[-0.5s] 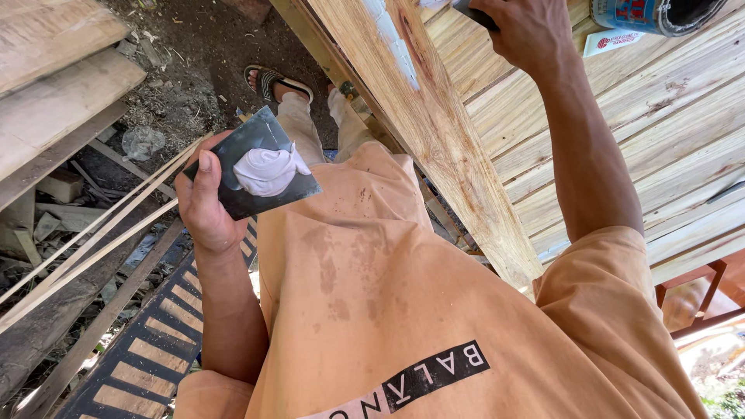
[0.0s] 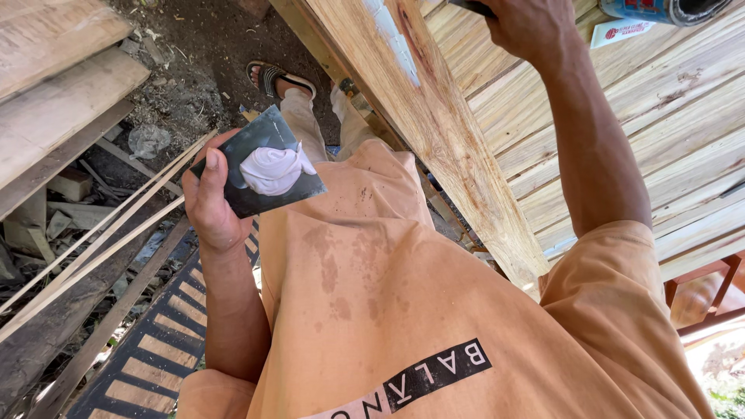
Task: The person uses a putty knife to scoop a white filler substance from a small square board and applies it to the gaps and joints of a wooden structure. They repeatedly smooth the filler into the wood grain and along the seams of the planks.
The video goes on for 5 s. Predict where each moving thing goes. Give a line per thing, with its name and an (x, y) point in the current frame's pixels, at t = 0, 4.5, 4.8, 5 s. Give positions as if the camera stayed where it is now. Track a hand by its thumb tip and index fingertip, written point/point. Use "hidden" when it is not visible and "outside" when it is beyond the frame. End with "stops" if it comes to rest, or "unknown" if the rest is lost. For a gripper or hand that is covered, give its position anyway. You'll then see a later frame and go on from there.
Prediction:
dark green square board with white filler: (261, 164) (300, 181) (300, 177) (316, 172)
flat metal putty knife: (473, 6) hidden hidden (522, 77)
left hand: (210, 154)/(243, 133) (261, 162)/(288, 148) (259, 161)/(287, 146) (280, 149)/(308, 141)

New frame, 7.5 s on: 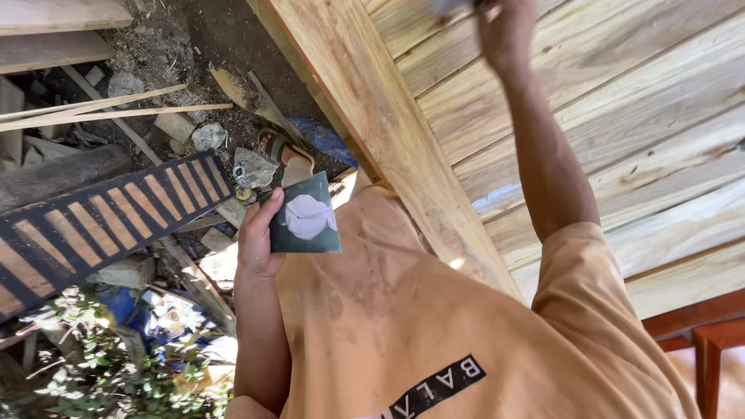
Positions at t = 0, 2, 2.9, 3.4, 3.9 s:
dark green square board with white filler: (304, 216) (231, 243) (186, 147) (193, 146) (209, 126)
flat metal putty knife: (452, 7) outside outside outside outside
left hand: (276, 193)/(292, 190) (184, 247)/(206, 228) (136, 135)/(158, 121) (141, 130)/(169, 120) (157, 105)/(191, 100)
right hand: (461, 15)/(460, 8) outside outside outside outside

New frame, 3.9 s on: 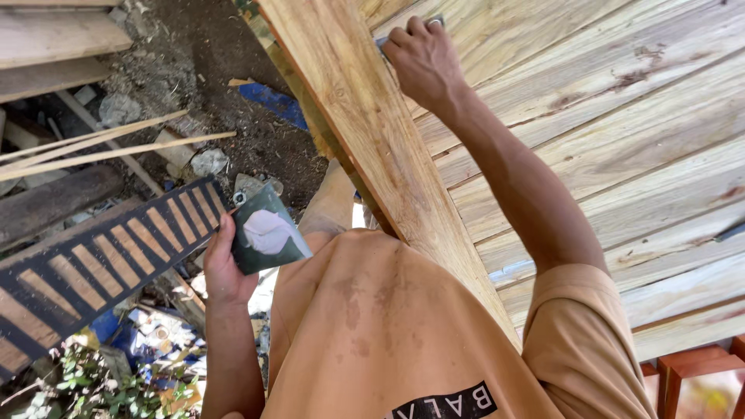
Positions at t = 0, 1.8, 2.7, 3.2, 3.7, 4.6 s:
dark green square board with white filler: (267, 232) (206, 178) (211, 185) (216, 181) (226, 178) (218, 186)
flat metal putty knife: (403, 34) (375, 38) (375, 36) (376, 42) (378, 47) (383, 37)
left hand: (220, 219)/(248, 207) (143, 186)/(172, 156) (152, 188)/(181, 162) (156, 182)/(189, 158) (168, 178)/(201, 155) (165, 187)/(195, 165)
right hand: (405, 47)/(389, 38) (397, 42)/(373, 24) (390, 31)/(373, 27) (389, 34)/(371, 28) (398, 52)/(381, 37) (410, 15)/(413, 19)

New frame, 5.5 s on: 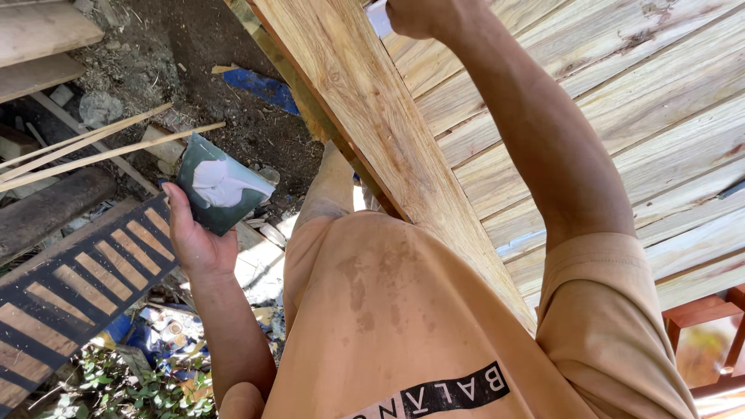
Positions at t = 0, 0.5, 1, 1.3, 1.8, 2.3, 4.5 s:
dark green square board with white filler: (220, 185) (220, 185) (229, 177) (225, 178) (250, 169) (232, 189) (229, 199)
flat metal putty knife: (389, 24) (393, 30) (410, 39) (402, 23) (440, 69) (386, 38) (392, 62)
left hand: (162, 189)/(190, 161) (160, 190)/(186, 161) (168, 181)/(198, 153) (163, 189)/(192, 158) (189, 174)/(221, 145) (174, 197)/(207, 166) (174, 206)/(203, 175)

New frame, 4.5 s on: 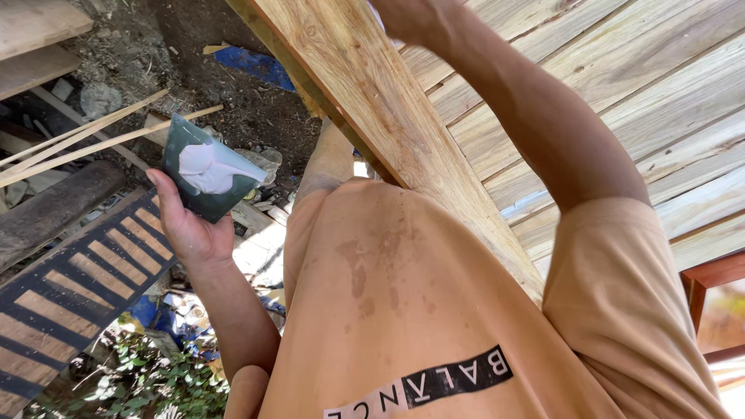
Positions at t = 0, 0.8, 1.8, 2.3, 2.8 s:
dark green square board with white filler: (208, 169) (246, 153) (236, 168) (239, 171) (237, 175)
flat metal putty knife: (376, 16) (407, 45) (402, 44) (408, 45) (404, 41)
left hand: (150, 176)/(180, 145) (184, 160)/(216, 131) (177, 178)/(206, 146) (177, 181)/(205, 148) (174, 184)/(201, 150)
right hand: (390, 16)/(395, 16) (433, 41)/(407, 40) (426, 43)/(409, 40) (424, 44)/(415, 43) (420, 38)/(418, 38)

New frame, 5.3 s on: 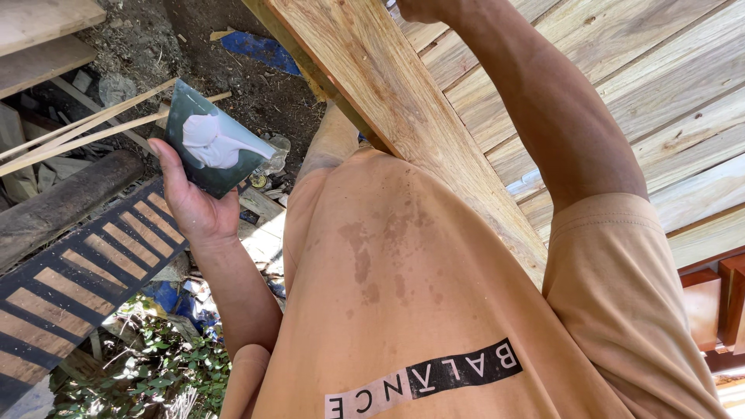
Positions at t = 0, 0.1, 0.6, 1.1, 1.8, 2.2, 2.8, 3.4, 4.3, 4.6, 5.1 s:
dark green square board with white filler: (214, 140) (214, 139) (219, 136) (220, 141) (236, 136) (255, 132) (368, 121) (326, 75) (293, 127) (292, 129) (300, 135)
flat metal putty knife: hidden (391, 7) (392, 6) (414, 11) (455, 29) (456, 52) (457, 106) (459, 62) (440, 52) (466, 58) (476, 61)
left hand: (149, 149)/(181, 117) (149, 151)/(180, 119) (154, 145)/(184, 114) (155, 152)/(185, 119) (170, 145)/(202, 113) (189, 138)/(224, 104) (328, 89)/(363, 86) (265, 81)/(302, 47) (237, 134)/(266, 105) (237, 133)/(265, 107) (242, 136)/(276, 108)

